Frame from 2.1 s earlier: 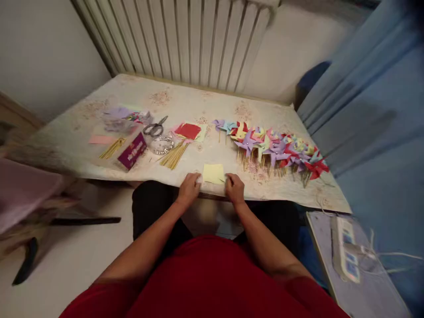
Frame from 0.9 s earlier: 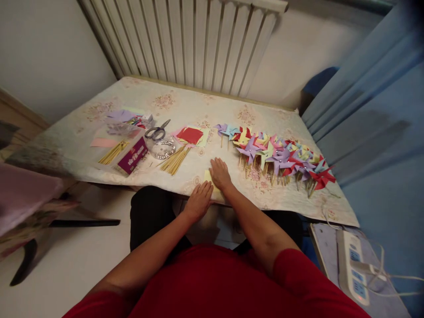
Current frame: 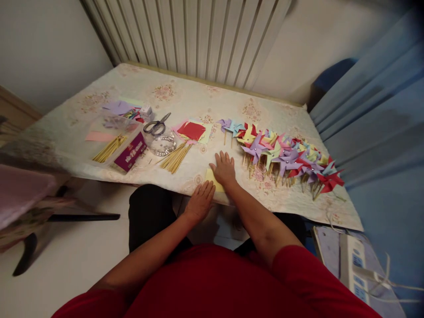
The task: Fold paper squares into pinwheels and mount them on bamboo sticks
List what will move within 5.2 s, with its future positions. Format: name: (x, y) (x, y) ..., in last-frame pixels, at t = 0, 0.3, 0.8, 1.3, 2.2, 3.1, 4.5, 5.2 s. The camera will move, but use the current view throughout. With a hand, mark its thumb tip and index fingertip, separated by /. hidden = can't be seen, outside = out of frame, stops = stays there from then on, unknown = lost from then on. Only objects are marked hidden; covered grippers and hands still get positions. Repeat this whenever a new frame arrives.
pale yellow paper square: (213, 180) (215, 180) (217, 180) (213, 180) (215, 184) (219, 180) (222, 184) (221, 184)
left hand: (213, 203)/(214, 187) (212, 203)/(215, 187) (212, 203)/(215, 187) (211, 203)/(215, 187) (218, 192)/(215, 175) (216, 191)/(213, 175) (224, 172)/(223, 161) unknown
right hand: (211, 164)/(216, 154) (213, 160)/(219, 151) (226, 158)/(226, 154) (216, 172)/(223, 162) (217, 171)/(225, 161) (229, 181)/(236, 171) (231, 190)/(225, 179) (231, 194)/(222, 187)

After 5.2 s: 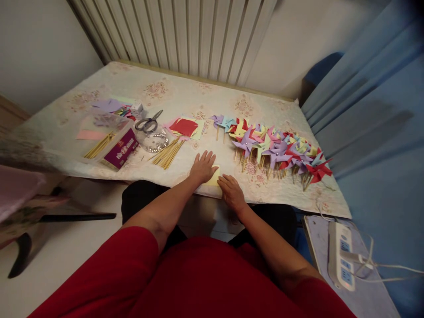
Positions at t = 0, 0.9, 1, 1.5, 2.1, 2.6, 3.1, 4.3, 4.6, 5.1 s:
right hand: (224, 188)/(215, 182) (218, 173)/(215, 164) (217, 174)/(215, 164) (218, 175)/(216, 161) (218, 175)/(217, 160) (218, 175)/(217, 161) (219, 177)/(217, 163) (218, 195)/(213, 184) stops

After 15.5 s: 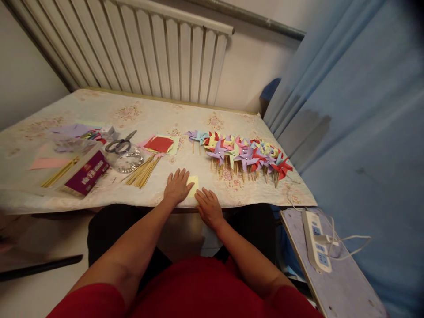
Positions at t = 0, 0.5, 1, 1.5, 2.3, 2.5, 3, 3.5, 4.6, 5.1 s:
right hand: (198, 206)/(194, 195) (198, 206)/(193, 195) (198, 206)/(193, 195) (198, 206)/(194, 195) (198, 206)/(194, 195) (199, 207)/(194, 196) (204, 201)/(201, 189) (194, 207)/(192, 194) stops

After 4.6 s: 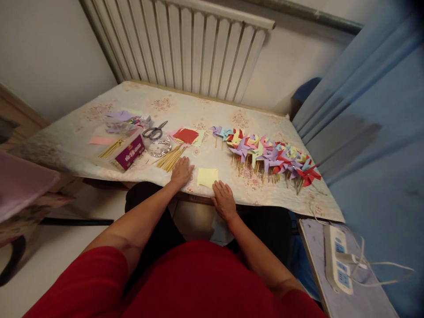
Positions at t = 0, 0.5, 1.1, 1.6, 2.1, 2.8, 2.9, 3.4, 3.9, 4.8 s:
left hand: (192, 166)/(189, 159) (198, 154)/(195, 149) (210, 156)/(208, 150) (216, 172)/(216, 162) (215, 175)/(215, 165) stops

